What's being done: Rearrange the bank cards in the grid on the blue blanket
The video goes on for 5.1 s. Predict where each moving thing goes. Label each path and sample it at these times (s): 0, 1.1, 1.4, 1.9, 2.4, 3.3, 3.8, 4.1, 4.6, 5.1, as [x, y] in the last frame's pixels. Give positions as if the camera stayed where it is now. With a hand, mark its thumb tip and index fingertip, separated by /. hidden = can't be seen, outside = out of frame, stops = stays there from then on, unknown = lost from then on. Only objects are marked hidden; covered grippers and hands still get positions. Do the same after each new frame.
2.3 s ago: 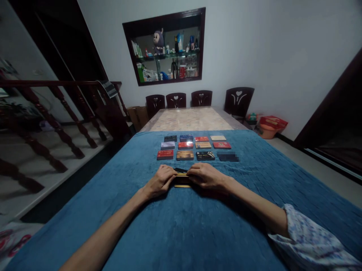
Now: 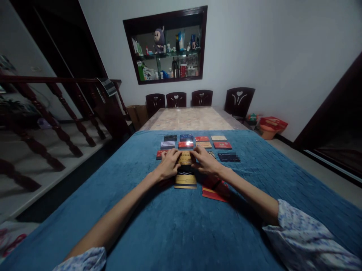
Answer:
red bank card with white lettering: hidden [167, 180] [167, 180] [167, 180] [167, 180] [167, 180] [167, 180] [167, 180] [162, 179] [157, 176]
left hand: [178, 166]/[184, 154] [177, 158]/[182, 155] [177, 159]/[181, 156] [176, 159]/[181, 157] [178, 159]/[181, 156] [177, 162]/[184, 158] [168, 174]/[177, 167] [167, 179]/[173, 171] [158, 188]/[163, 182] [155, 182]/[158, 181]
right hand: [193, 165]/[189, 157] [193, 157]/[188, 156] [192, 158]/[188, 157] [192, 159]/[188, 156] [191, 159]/[188, 156] [183, 158]/[181, 157] [180, 163]/[178, 165] [175, 169]/[172, 169] [170, 178]/[166, 176] [163, 179]/[161, 176]

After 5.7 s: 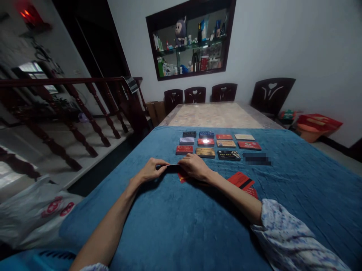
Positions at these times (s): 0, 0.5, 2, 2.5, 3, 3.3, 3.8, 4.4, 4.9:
red bank card with white lettering: [174, 166] [174, 163] [182, 153] [184, 147] [183, 147] [183, 148] [182, 148] [182, 148] [185, 149]
left hand: [166, 167]/[172, 168] [166, 164]/[172, 161] [175, 159]/[181, 148] [178, 152]/[183, 146] [178, 153]/[182, 148] [178, 153]/[182, 149] [178, 153]/[181, 149] [179, 154]/[181, 150] [179, 152]/[183, 147]
right hand: [181, 165]/[178, 167] [184, 163]/[177, 157] [189, 160]/[185, 149] [192, 153]/[189, 147] [192, 151]/[188, 149] [193, 152]/[189, 151] [190, 154]/[188, 150] [191, 155]/[188, 149] [196, 154]/[192, 148]

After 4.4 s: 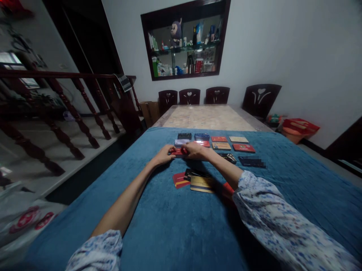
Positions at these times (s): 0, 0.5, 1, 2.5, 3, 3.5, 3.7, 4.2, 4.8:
red bank card with white lettering: [178, 151] [186, 153] stops
gold bank card: [201, 184] [201, 184] [201, 184] [200, 175] [199, 172] [199, 171] [199, 169] [201, 164] [200, 158]
left hand: [174, 157]/[176, 153] [174, 155]/[178, 149] [181, 166]/[188, 159] [193, 176]/[196, 180] [188, 174]/[198, 166] [188, 171]/[197, 164] [188, 169]/[196, 163] [190, 171]/[196, 157] [191, 166]/[195, 153]
right hand: [186, 158]/[183, 152] [192, 157]/[187, 151] [203, 170]/[196, 164] [208, 177]/[204, 180] [208, 170]/[202, 171] [208, 172]/[198, 164] [208, 171]/[199, 162] [210, 169]/[204, 161] [210, 163]/[204, 155]

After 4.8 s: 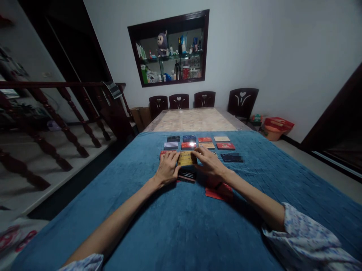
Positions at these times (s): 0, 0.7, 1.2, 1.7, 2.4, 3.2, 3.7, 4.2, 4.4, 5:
red bank card with black stripe: [215, 184] [215, 184] [215, 184] [215, 184] [215, 184] [216, 177] [215, 177] [212, 170] [210, 169] [207, 165]
left hand: [179, 166]/[182, 154] [179, 158]/[183, 151] [181, 159]/[183, 155] [180, 160]/[184, 155] [200, 176]/[208, 171] [209, 185]/[207, 183] [204, 181]/[201, 182] [199, 169]/[201, 174] [195, 169]/[202, 169] [194, 169]/[203, 161]
right hand: [195, 163]/[190, 156] [195, 157]/[192, 153] [195, 159]/[192, 156] [195, 159]/[192, 157] [202, 159]/[197, 156] [215, 172]/[210, 172] [217, 181]/[212, 176] [214, 171]/[209, 173] [213, 170]/[207, 170] [211, 167]/[206, 162]

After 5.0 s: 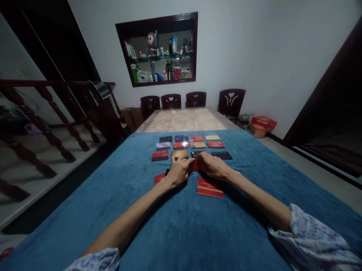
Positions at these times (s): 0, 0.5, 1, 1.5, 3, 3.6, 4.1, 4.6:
red bank card with black stripe: [195, 165] [194, 163] [194, 160] [193, 161] [181, 143] stops
left hand: [186, 169]/[195, 161] [186, 165]/[194, 158] [188, 167]/[191, 155] [186, 167]/[189, 157] [176, 149]/[178, 144] stops
right hand: [203, 166]/[198, 161] [204, 168]/[195, 158] [201, 164]/[193, 155] [200, 167]/[196, 158] [187, 148]/[187, 143] stops

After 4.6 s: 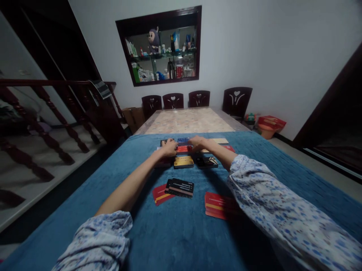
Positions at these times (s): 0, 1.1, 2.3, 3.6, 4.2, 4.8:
black bank card with white text: [181, 187] [181, 185] [180, 188] [180, 180] stops
left hand: [176, 152]/[179, 149] [168, 186]/[176, 179] [173, 203]/[180, 199] [164, 187]/[175, 179] [167, 188]/[174, 174] [168, 190]/[174, 172]
right hand: [193, 152]/[190, 148] [191, 184]/[190, 182] [195, 203]/[190, 196] [193, 183]/[185, 174] [194, 188]/[183, 173] [192, 186]/[183, 172]

